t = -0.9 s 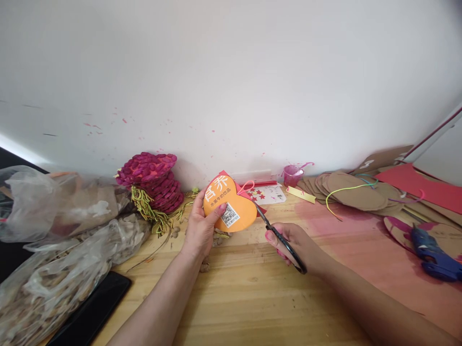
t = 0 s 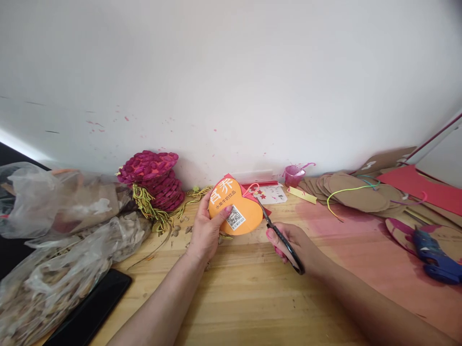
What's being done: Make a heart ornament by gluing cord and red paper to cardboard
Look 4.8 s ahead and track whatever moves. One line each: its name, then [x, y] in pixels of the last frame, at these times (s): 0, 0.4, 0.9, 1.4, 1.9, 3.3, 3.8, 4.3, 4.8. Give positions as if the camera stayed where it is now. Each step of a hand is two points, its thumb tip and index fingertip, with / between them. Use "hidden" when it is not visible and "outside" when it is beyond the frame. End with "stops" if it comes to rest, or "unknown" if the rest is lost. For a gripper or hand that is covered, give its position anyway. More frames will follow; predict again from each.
right hand: [266, 232]/[280, 246] [264, 233]/[283, 246] [261, 240]/[284, 249] [261, 245]/[281, 250] [260, 246]/[282, 252] [261, 243]/[280, 252] [260, 245]/[279, 252] [259, 245]/[280, 252] [259, 245]/[275, 254]

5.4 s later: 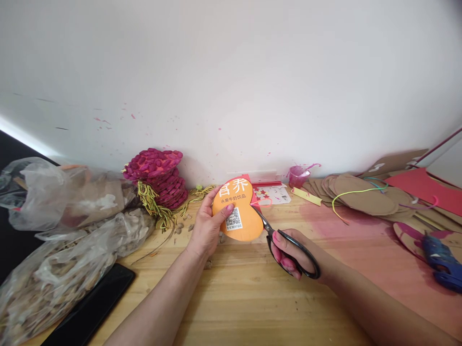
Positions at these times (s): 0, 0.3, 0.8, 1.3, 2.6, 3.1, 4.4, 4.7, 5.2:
orange cardboard heart with red backing and cord loop: [237, 210] [238, 210] [239, 210] [239, 213] [261, 202] [231, 192] [237, 205] stops
black-handled scissors: [277, 238] [278, 239] [277, 238] [278, 237] [305, 208] [280, 237] [278, 250] stops
left hand: [234, 205]/[222, 187] [235, 206]/[224, 189] [236, 207]/[224, 190] [237, 207]/[225, 192] [249, 216]/[248, 209] [224, 199]/[220, 194] [230, 203]/[227, 202] stops
right hand: [271, 231]/[279, 260] [270, 231]/[278, 260] [271, 228]/[279, 259] [264, 237]/[279, 255] [282, 211]/[285, 217] [266, 242]/[278, 250] [264, 258]/[286, 259] stops

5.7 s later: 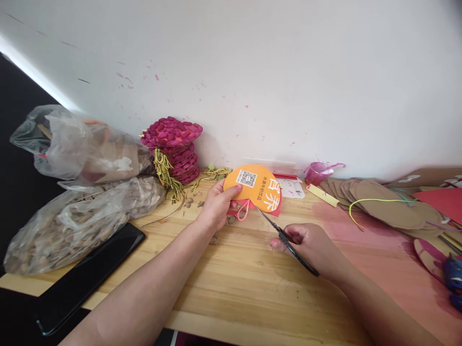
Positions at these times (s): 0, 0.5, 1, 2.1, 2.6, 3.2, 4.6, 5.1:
orange cardboard heart with red backing and cord loop: [253, 188] [255, 190] [255, 191] [257, 192] [257, 192] [257, 194] [268, 197] [272, 200]
black-handled scissors: [286, 238] [285, 239] [283, 238] [282, 238] [282, 239] [283, 239] [311, 207] [318, 207]
left hand: [247, 185]/[241, 185] [250, 188]/[245, 187] [248, 189]/[243, 187] [252, 191]/[245, 191] [252, 191]/[245, 189] [252, 191]/[245, 190] [268, 208]/[264, 202] [277, 218]/[269, 207]
right hand: [272, 244]/[289, 250] [272, 243]/[286, 249] [272, 243]/[291, 249] [271, 241]/[289, 250] [271, 241]/[290, 250] [271, 241]/[290, 250] [288, 220]/[290, 211] [297, 209]/[298, 212]

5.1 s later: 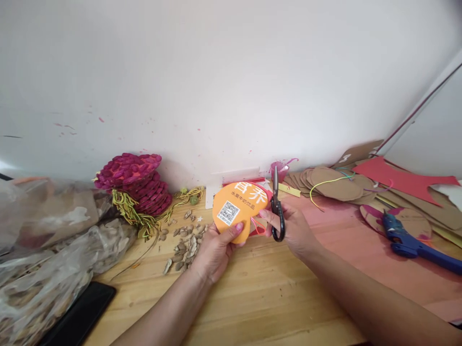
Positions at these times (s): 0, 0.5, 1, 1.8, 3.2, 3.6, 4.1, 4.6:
orange cardboard heart with red backing and cord loop: [239, 209] [233, 216] [234, 215] [239, 215] [235, 215] [235, 215] [231, 213] [225, 210]
black-handled scissors: [276, 205] [273, 210] [264, 223] stops
left hand: [245, 225]/[240, 216] [233, 214]/[227, 206] [231, 214]/[225, 205] [241, 220]/[234, 208] [234, 216]/[228, 206] [234, 216]/[227, 205] [231, 212]/[226, 205] [225, 208]/[214, 198]
right hand: [259, 211]/[264, 213] [259, 214]/[267, 222] [252, 226]/[258, 231] [256, 222]/[260, 229] [255, 219]/[264, 231] [256, 218]/[265, 231] [257, 216]/[268, 230] [252, 223]/[269, 233]

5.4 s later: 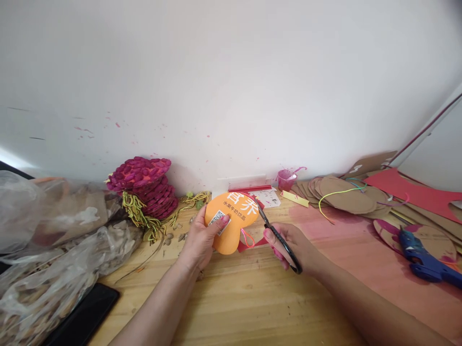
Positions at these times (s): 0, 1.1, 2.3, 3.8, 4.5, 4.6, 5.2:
orange cardboard heart with red backing and cord loop: [230, 219] [229, 220] [226, 222] [230, 228] [230, 232] [230, 232] [233, 234]
black-handled scissors: [275, 234] [275, 235] [274, 236] [275, 239] stops
left hand: [231, 216]/[221, 205] [230, 216]/[219, 205] [226, 220]/[218, 202] [229, 227]/[224, 207] [230, 233]/[227, 209] [230, 233]/[227, 209] [232, 236]/[230, 213]
right hand: [261, 236]/[276, 246] [261, 236]/[278, 247] [261, 241]/[280, 249] [260, 245]/[278, 253] [260, 249]/[280, 250] stops

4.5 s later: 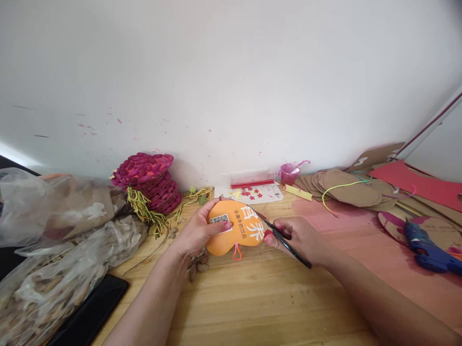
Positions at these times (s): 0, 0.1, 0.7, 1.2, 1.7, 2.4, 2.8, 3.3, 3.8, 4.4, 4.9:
orange cardboard heart with red backing and cord loop: [233, 225] [233, 225] [237, 227] [238, 229] [239, 229] [238, 229] [242, 233] [249, 238] [250, 217] [240, 210] [239, 210]
black-handled scissors: [279, 235] [279, 235] [277, 233] [276, 233] [277, 234] [277, 232] [284, 211] [276, 224] [287, 216] [288, 218] [278, 224]
left hand: [234, 226]/[230, 203] [234, 226]/[230, 203] [236, 229]/[233, 207] [237, 230]/[233, 210] [238, 229]/[233, 208] [238, 229]/[233, 208] [244, 233]/[236, 217] [245, 228]/[241, 215] [234, 215]/[237, 207] [240, 215]/[238, 206] [238, 216]/[236, 202]
right hand: [264, 242]/[284, 243] [264, 242]/[284, 243] [266, 244]/[282, 240] [267, 246]/[282, 241] [267, 244]/[284, 243] [265, 240]/[286, 241] [271, 217]/[278, 225] [262, 238]/[270, 236] [264, 227]/[274, 227] [269, 223]/[283, 227] [268, 234]/[285, 231]

